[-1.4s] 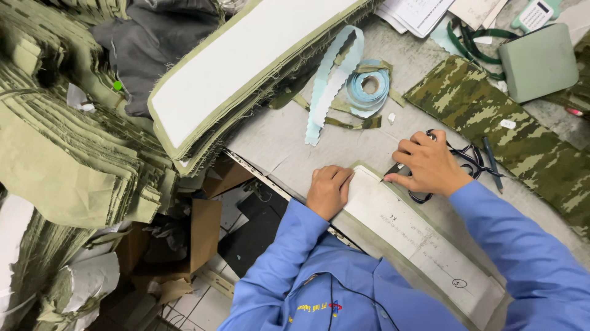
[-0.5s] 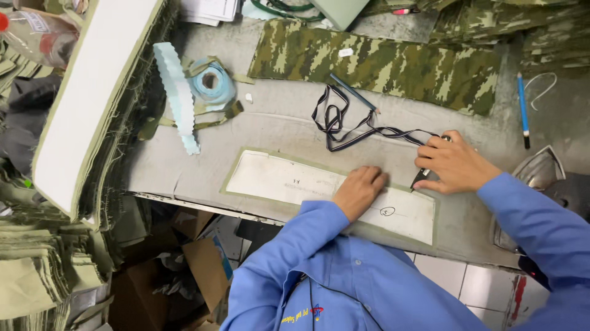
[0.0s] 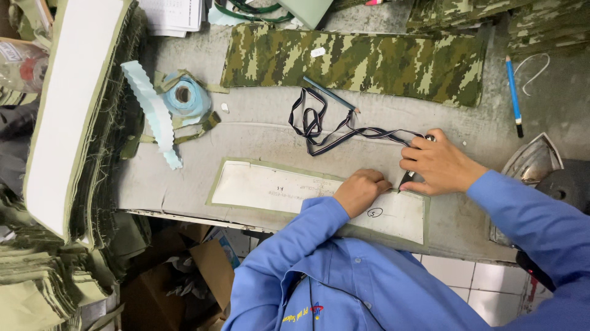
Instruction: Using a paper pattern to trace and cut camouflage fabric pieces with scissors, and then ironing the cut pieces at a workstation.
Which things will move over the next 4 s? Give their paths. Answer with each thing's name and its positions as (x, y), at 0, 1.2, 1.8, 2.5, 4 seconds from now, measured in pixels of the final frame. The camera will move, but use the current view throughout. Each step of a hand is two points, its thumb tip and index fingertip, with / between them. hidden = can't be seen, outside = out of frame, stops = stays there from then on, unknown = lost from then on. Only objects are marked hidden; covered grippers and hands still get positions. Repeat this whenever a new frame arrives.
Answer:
thread snips on a striped lanyard: (408, 177) (422, 128) stops
steam iron: (544, 179) (543, 205) (412, 216) (316, 185) hidden
camouflage fabric piece with white backing: (315, 196) (320, 198) (291, 189) (285, 201) (323, 212)
left hand: (389, 194)/(387, 194) (385, 201)/(392, 195) (343, 196)/(351, 188) (256, 174)/(260, 166) (227, 200)/(229, 199)
right hand: (403, 193)/(410, 172) (574, 198)/(560, 194) (407, 227)/(422, 204) (303, 200)/(315, 176) unknown

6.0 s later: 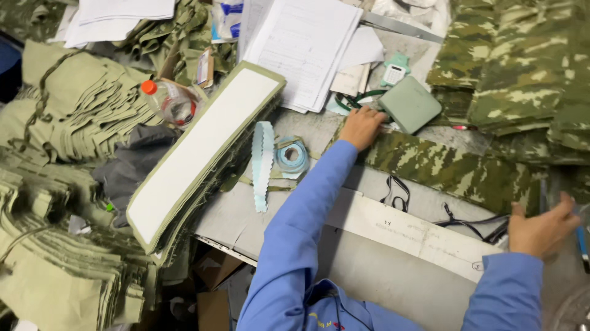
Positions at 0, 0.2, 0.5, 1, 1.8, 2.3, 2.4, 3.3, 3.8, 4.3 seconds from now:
grey-blue pencil: (543, 195) (492, 202) (416, 212) (304, 208) (430, 159) (429, 161) (430, 160) (408, 205) stops
light blue sticker strip and roll: (274, 161) (274, 161) (273, 156) (269, 177) (272, 164) stops
camouflage fabric piece with white backing: (205, 152) (205, 152) (205, 152) (205, 152) (205, 152) (207, 142) (207, 140) (277, 210) (392, 279) (396, 286)
left hand: (389, 135)/(389, 122) (346, 147)/(340, 132) (272, 166)/(266, 162) (295, 213)/(294, 206) (226, 150)/(212, 142) (190, 167)/(168, 163) (192, 167)/(167, 162) (272, 245)/(271, 239) (331, 253)/(330, 232) (339, 213)/(334, 211)
right hand: (523, 213)/(570, 208) (530, 220)/(546, 218) (402, 212)/(401, 210) (290, 207)/(288, 206) (403, 156)/(410, 159) (404, 157)/(409, 160) (405, 156)/(410, 159) (409, 271)/(436, 238) (451, 305)/(461, 287) (500, 295)/(536, 283)

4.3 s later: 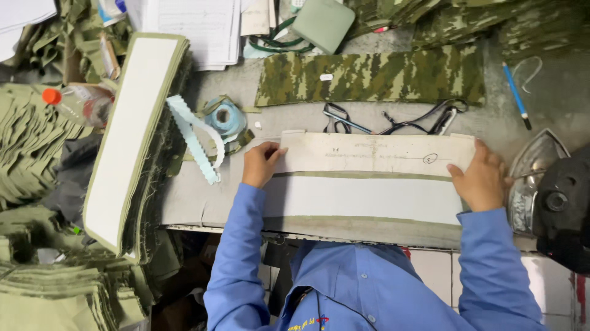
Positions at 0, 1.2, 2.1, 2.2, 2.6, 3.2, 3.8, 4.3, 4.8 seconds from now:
white paper pattern: (375, 154) (362, 199) (351, 197) stops
thread snips on a striped lanyard: (444, 120) (444, 120) (314, 159) (305, 159) (296, 160) (323, 154) (436, 162) (437, 161) (448, 130)
left hand: (286, 154)/(281, 155) (268, 201)/(265, 199) (266, 198)/(267, 195) (267, 198)/(267, 195) (264, 197)/(264, 194) (264, 198)/(265, 197) (405, 189)/(404, 180) (420, 189)/(421, 184) (414, 192)/(421, 186)
right hand: (452, 172)/(481, 148) (470, 195)/(463, 185) (317, 162)/(316, 158) (306, 168)/(313, 156) (289, 173)/(296, 155) (318, 170)/(323, 150) (431, 180)/(437, 159) (438, 175)/(438, 151) (564, 192)/(587, 183)

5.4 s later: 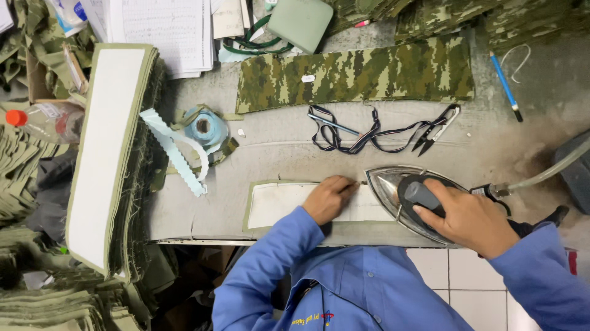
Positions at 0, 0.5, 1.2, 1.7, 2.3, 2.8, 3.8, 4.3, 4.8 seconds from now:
white paper pattern: (350, 207) (350, 207) (350, 207) (350, 207) (350, 207) (350, 207) (367, 204) (339, 155) (339, 155)
steam iron: (419, 202) (341, 193) (304, 195) (441, 236) (584, 323) outside (528, 184) stops
dark blue iron rest pad: (573, 170) (573, 170) (573, 170) (573, 170) outside (573, 176) (511, 175) stops
camouflage fabric piece with white backing: (350, 209) (364, 206) (364, 206) (364, 206) (364, 206) (364, 206) (362, 216) (357, 212) (395, 131)
left hand: (352, 197)/(358, 190) (286, 195)/(293, 188) (269, 213)/(265, 190) (336, 173)/(334, 163) outside/(577, 135) (497, 189)/(499, 180) (248, 203)/(250, 201) (273, 222)/(270, 229) (290, 149)/(297, 138)
right hand: (420, 215)/(427, 190) (338, 207)/(343, 183) (303, 213)/(310, 193) (435, 264)/(450, 225) (578, 326)/outside outside (485, 217)/(492, 211) (307, 254)/(299, 202) (515, 140)/(519, 105)

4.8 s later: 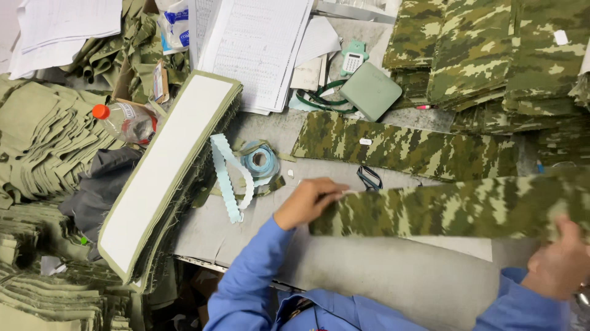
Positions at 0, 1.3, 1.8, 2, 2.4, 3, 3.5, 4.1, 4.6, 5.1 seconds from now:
grey-blue pencil: (371, 181) (373, 180) hidden hidden hidden (297, 204) (384, 155) (411, 151) (411, 151) (411, 167)
light blue sticker strip and roll: (241, 172) (241, 172) (241, 172) (241, 172) (241, 172) (267, 180) (240, 153) (247, 160) stops
camouflage fabric piece with white backing: (442, 210) (409, 147) stops
camouflage fabric piece with white backing: (166, 172) (166, 172) (166, 172) (166, 172) (166, 172) (166, 172) (166, 172) (174, 156) (175, 152) (180, 154)
left hand: (343, 202)/(351, 193) (437, 286)/(438, 278) unknown
right hand: (559, 248)/(566, 216) (376, 195)/(378, 192) unknown

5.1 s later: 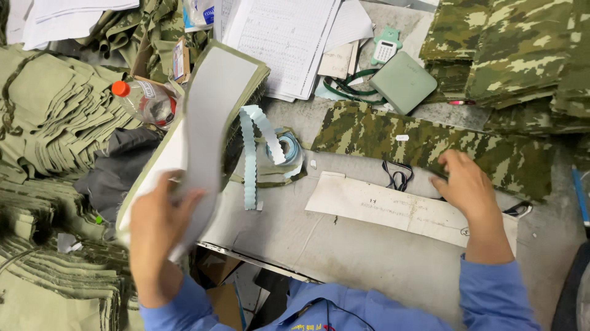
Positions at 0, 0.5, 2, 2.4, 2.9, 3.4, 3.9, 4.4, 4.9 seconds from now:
white paper pattern: (409, 211) (409, 211) (398, 274) (399, 275) (402, 279) (381, 272) stops
thread snips on a striped lanyard: (519, 211) (519, 211) (519, 211) (519, 211) (502, 232) (358, 223) (326, 217) (379, 233) (477, 264)
grey-blue pencil: (434, 168) (433, 186) stops
camouflage fabric piece with white backing: (203, 143) (404, 296) (389, 274) stops
left hand: (210, 204)/(190, 188) (344, 265)/(334, 257) (305, 244)/(300, 240) (308, 243)/(302, 240) (305, 245)/(302, 242) (301, 242)/(300, 238) (297, 240)/(297, 237) (298, 243)/(299, 239) (447, 280)/(447, 275)
right hand: (429, 183)/(442, 166) (456, 305)/(457, 293) (488, 318)/(492, 310) (493, 318)/(493, 310) (513, 236)/(503, 233) (365, 237)/(373, 222) (328, 227)/(338, 211) (384, 250)/(390, 227) (467, 279)/(479, 259)

